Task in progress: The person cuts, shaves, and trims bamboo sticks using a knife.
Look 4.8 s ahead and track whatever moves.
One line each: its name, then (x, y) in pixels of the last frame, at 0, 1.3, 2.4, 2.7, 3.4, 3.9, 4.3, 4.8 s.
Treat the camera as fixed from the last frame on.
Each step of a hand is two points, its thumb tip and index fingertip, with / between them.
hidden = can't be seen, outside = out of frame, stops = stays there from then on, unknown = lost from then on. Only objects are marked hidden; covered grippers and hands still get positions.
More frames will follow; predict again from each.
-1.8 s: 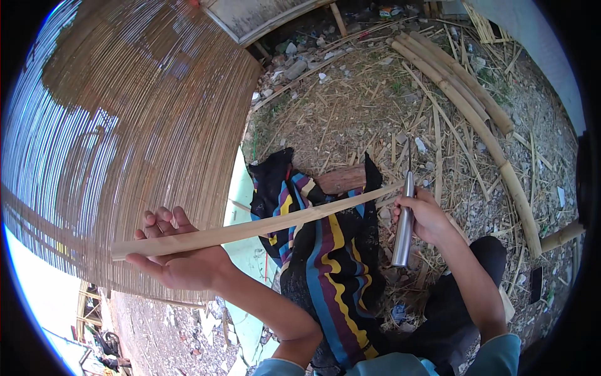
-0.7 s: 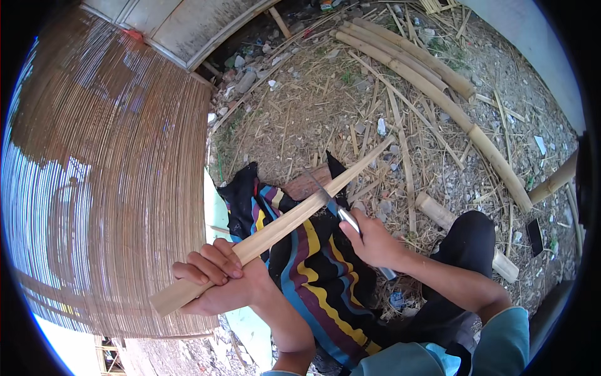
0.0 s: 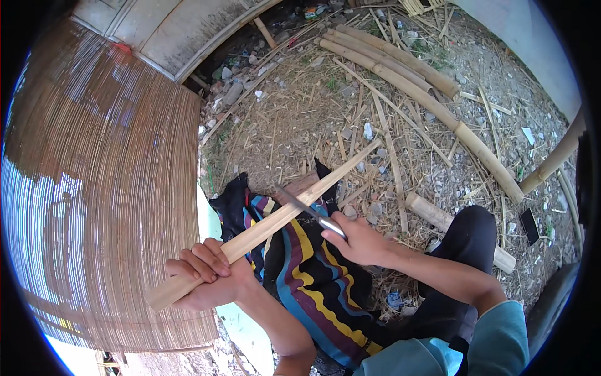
flat bamboo strip: (284, 214) (286, 212) (289, 222) (281, 230) (256, 247) (263, 237) (250, 248) (253, 247)
knife with metal handle: (321, 219) (326, 209) (332, 209) (330, 217) (313, 241) (332, 226) (302, 237) (323, 232)
left hand: (156, 291)/(195, 277) (153, 296)/(193, 276) (135, 312)/(172, 303) (120, 313)/(147, 308) (135, 274)/(177, 283) (152, 247)/(191, 261) (155, 254)/(194, 269) (160, 249)/(199, 264)
right hand: (328, 231)/(335, 226) (333, 219)/(342, 215) (334, 219)/(340, 216) (334, 224)/(342, 224) (322, 252)/(330, 248) (323, 237)/(332, 234) (314, 244)/(325, 242) (328, 236)/(338, 234)

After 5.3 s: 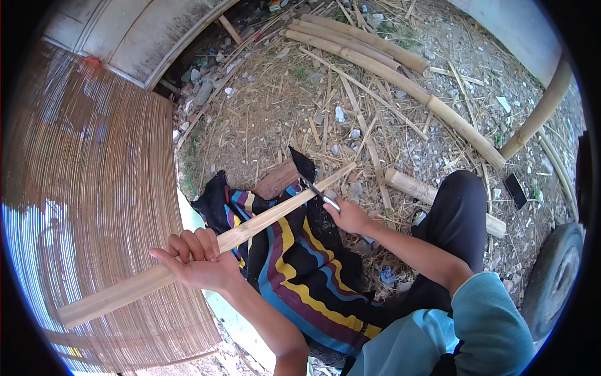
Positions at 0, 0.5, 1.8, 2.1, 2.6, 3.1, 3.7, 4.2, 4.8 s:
flat bamboo strip: (237, 235) (237, 231) (233, 230) (227, 229) (223, 234) (227, 231) (231, 230) stops
knife with metal handle: (327, 199) (326, 200) (327, 208) (298, 222) (285, 227) (283, 227) (320, 207) (319, 203) (323, 198)
left hand: (145, 252)/(184, 262) (143, 247)/(179, 257) (145, 250)/(180, 258) (143, 246)/(175, 254) stops
right hand: (323, 207)/(333, 208) (325, 205)/(335, 205) (322, 210)/(329, 215) (299, 232)/(306, 228) (294, 236)/(305, 233) (291, 233)/(300, 227) (311, 206)/(321, 208) (314, 207)/(322, 208) (319, 201)/(328, 206)

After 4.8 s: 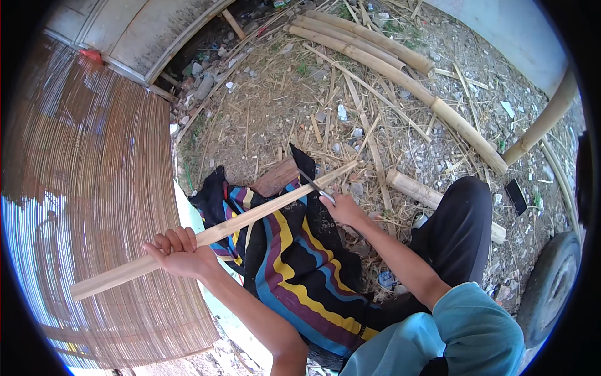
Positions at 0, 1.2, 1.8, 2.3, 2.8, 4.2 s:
flat bamboo strip: (235, 224) (240, 217) (238, 219) (236, 216) (206, 222) (174, 196)
knife with metal handle: (326, 196) (338, 191) (328, 186) (365, 198) (375, 226) (398, 191)
left hand: (139, 242)/(168, 251) (139, 238)/(167, 247) (138, 240)/(167, 250) (139, 235)/(168, 244) (144, 234)/(170, 231) (179, 197)/(182, 189)
right hand: (322, 199)/(331, 204) (330, 192)/(337, 196) (326, 190)/(337, 192) (361, 194)/(372, 202) (370, 235)/(380, 221) (392, 173)/(393, 177)

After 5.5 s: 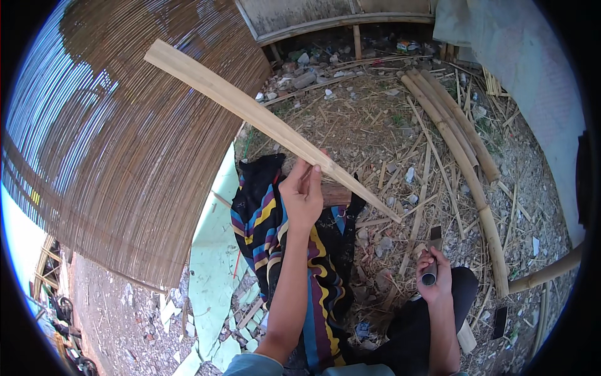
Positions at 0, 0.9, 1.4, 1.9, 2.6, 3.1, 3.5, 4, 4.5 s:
flat bamboo strip: (280, 132) (266, 154) (341, 189) (347, 196) (364, 210) (358, 208) (357, 204) (352, 206) (351, 205)
knife with metal handle: (432, 258) (434, 257) (432, 259) (423, 233) (375, 242) (357, 249) (377, 234) (358, 241) (351, 236)
left hand: (316, 164)/(313, 145) (308, 166)/(301, 152) (343, 201)/(335, 196) (259, 213)/(294, 218) (270, 218)/(307, 242) (275, 208)/(304, 237) (270, 200)/(297, 232) (267, 201)/(296, 234) (264, 198)/(290, 229)
right hand: (434, 245)/(429, 248) (435, 246)/(431, 248) (433, 246)/(431, 249) (416, 249)/(413, 249) (372, 263)/(377, 263) (367, 262)/(373, 259) (370, 251)/(374, 250) (361, 257)/(363, 256) (354, 254)/(360, 255)

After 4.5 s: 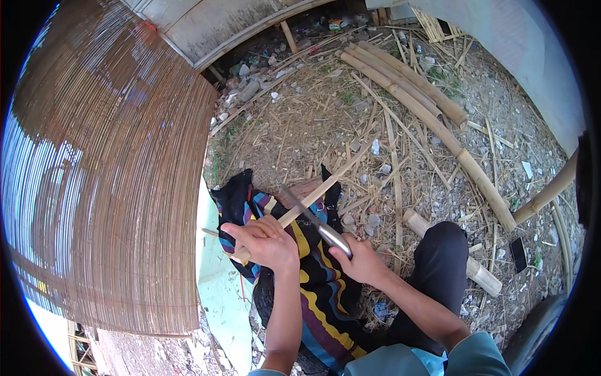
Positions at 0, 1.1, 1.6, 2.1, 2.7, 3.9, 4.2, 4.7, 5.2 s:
flat bamboo strip: (304, 204) (275, 212) (297, 202) (306, 203) (307, 207) (292, 212) (293, 214) (290, 212) (304, 206)
knife with metal handle: (325, 230) (362, 212) (312, 245) (322, 237) (371, 208) (354, 221) (344, 228) (346, 199) (335, 227)
left hand: (219, 225)/(255, 245) (210, 223)/(247, 234) (213, 224)/(248, 237) (218, 230)/(255, 245) (218, 238)/(259, 250) (173, 285)/(215, 261) (221, 242)/(270, 239) (230, 234)/(277, 234) (251, 238)/(291, 234)
right hand: (332, 247)/(341, 245) (365, 221)/(366, 232) (332, 264)/(337, 255) (338, 247)/(344, 247) (366, 215)/(364, 228) (357, 233)/(358, 241) (347, 248)/(353, 245) (344, 210)/(352, 208) (328, 231)/(333, 235)

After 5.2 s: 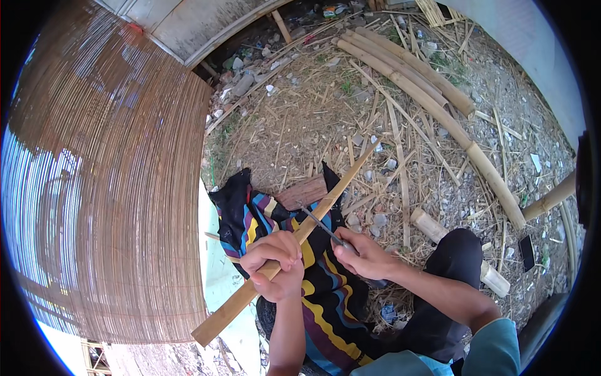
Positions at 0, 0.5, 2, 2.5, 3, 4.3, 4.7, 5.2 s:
flat bamboo strip: (302, 232) (314, 239) (321, 235) (294, 235) (299, 239) (307, 238) (304, 242) (300, 239)
knife with metal handle: (340, 243) (348, 214) (366, 216) (325, 219) (323, 234) (323, 256) (319, 252) (331, 228)
left hand: (243, 275)/(289, 262) (254, 290)/(300, 280) (249, 281)/(295, 274) (218, 265)/(264, 266) (225, 273)/(273, 272) (243, 277)/(286, 272) (235, 278)/(283, 275) (229, 270)/(276, 272)
right hand: (332, 248)/(338, 249) (342, 216)/(347, 221) (354, 199)/(356, 218) (323, 221)/(328, 225) (326, 230)/(331, 234) (322, 258)/(330, 259) (320, 253)/(329, 255) (329, 227)/(337, 231)

